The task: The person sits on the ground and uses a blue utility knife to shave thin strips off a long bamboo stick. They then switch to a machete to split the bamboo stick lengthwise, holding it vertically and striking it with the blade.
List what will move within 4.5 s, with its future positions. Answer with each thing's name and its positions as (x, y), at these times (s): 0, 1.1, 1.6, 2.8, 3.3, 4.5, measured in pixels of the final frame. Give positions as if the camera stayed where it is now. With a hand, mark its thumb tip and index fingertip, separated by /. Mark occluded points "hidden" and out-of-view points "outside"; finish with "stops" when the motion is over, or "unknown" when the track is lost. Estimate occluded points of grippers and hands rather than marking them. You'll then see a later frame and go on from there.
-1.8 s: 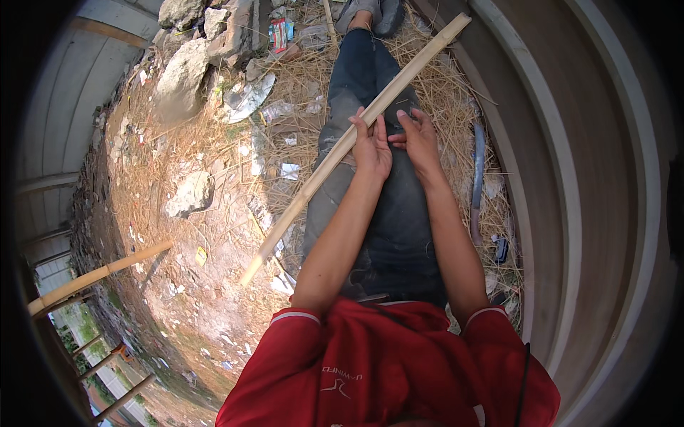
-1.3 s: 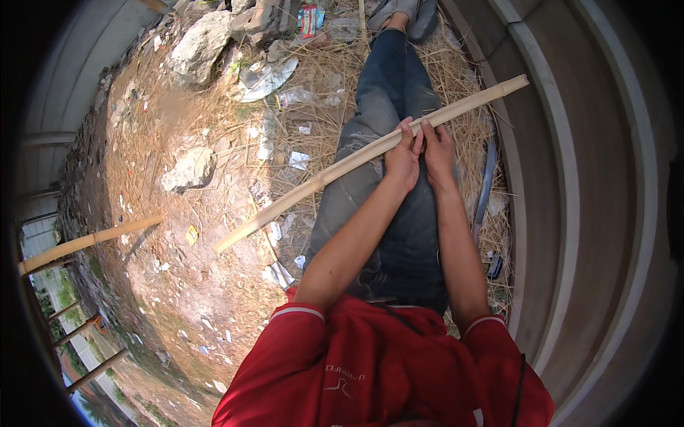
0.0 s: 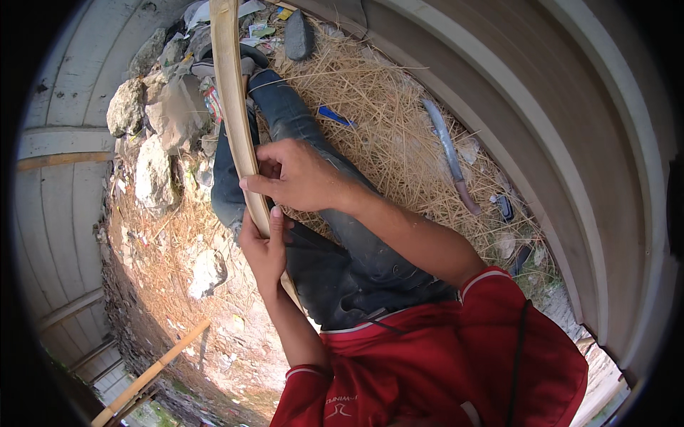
long flat bamboo stick: (251, 184) (281, 170) (312, 167) (305, 186) (312, 188) (331, 183)
blue utility knife: (336, 115) (388, 83) (391, 89) (351, 156) (351, 156) (362, 191)
left hand: (272, 207)/(266, 200) (285, 195)/(303, 198) (304, 174)/(324, 180) (330, 191)/(319, 182) (338, 193)/(325, 187) (351, 203)/(343, 195)
right hand: (250, 181)/(254, 175) (377, 94)/(381, 89) (384, 94)/(382, 92) (375, 126)/(377, 120) (343, 171)/(339, 153) (373, 183)/(347, 176)

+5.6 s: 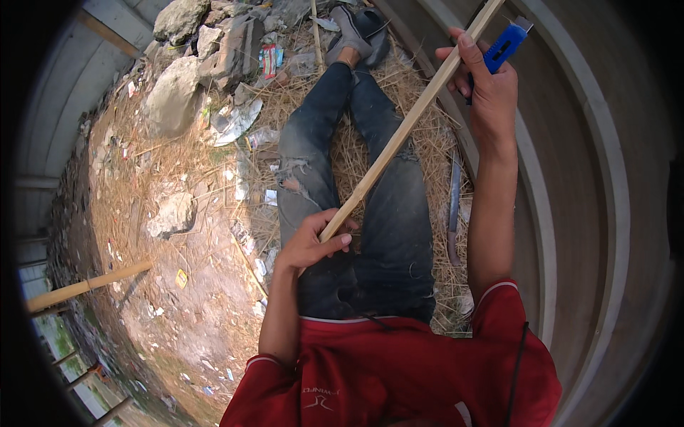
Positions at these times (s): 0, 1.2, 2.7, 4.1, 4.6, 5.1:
long flat bamboo stick: (375, 171) (363, 191) (383, 209) (366, 200) (365, 198) (359, 201)
blue utility knife: (499, 53) (407, 204) (428, 131) (438, 83) (430, 76) (417, 90)
left hand: (351, 238)/(355, 224) (363, 219)/(369, 199) (375, 253)/(375, 218) (337, 278)/(343, 244) (337, 288)/(347, 250) (352, 261)/(348, 232)
right hand: (464, 37)/(451, 36) (395, 208)/(406, 207) (421, 131)/(431, 148) (432, 77)/(445, 96) (418, 71)/(431, 85) (404, 90)/(418, 107)

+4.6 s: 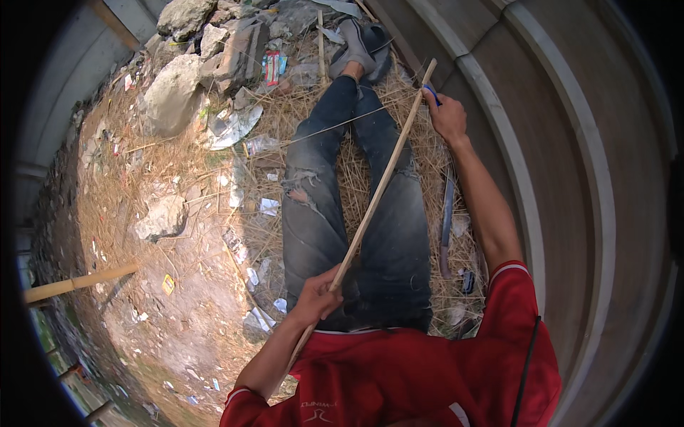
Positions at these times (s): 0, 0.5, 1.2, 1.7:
long flat bamboo stick: (370, 211) (363, 215) (345, 204) (364, 209)
blue utility knife: (434, 96) (424, 110) (362, 227) (408, 142)
left hand: (340, 299)/(350, 262) (355, 273)/(350, 244) (349, 236)/(341, 219) (355, 264)/(353, 247)
right hand: (424, 91)/(434, 105) (412, 109)/(422, 126) (354, 232)/(374, 233) (400, 142)/(416, 162)

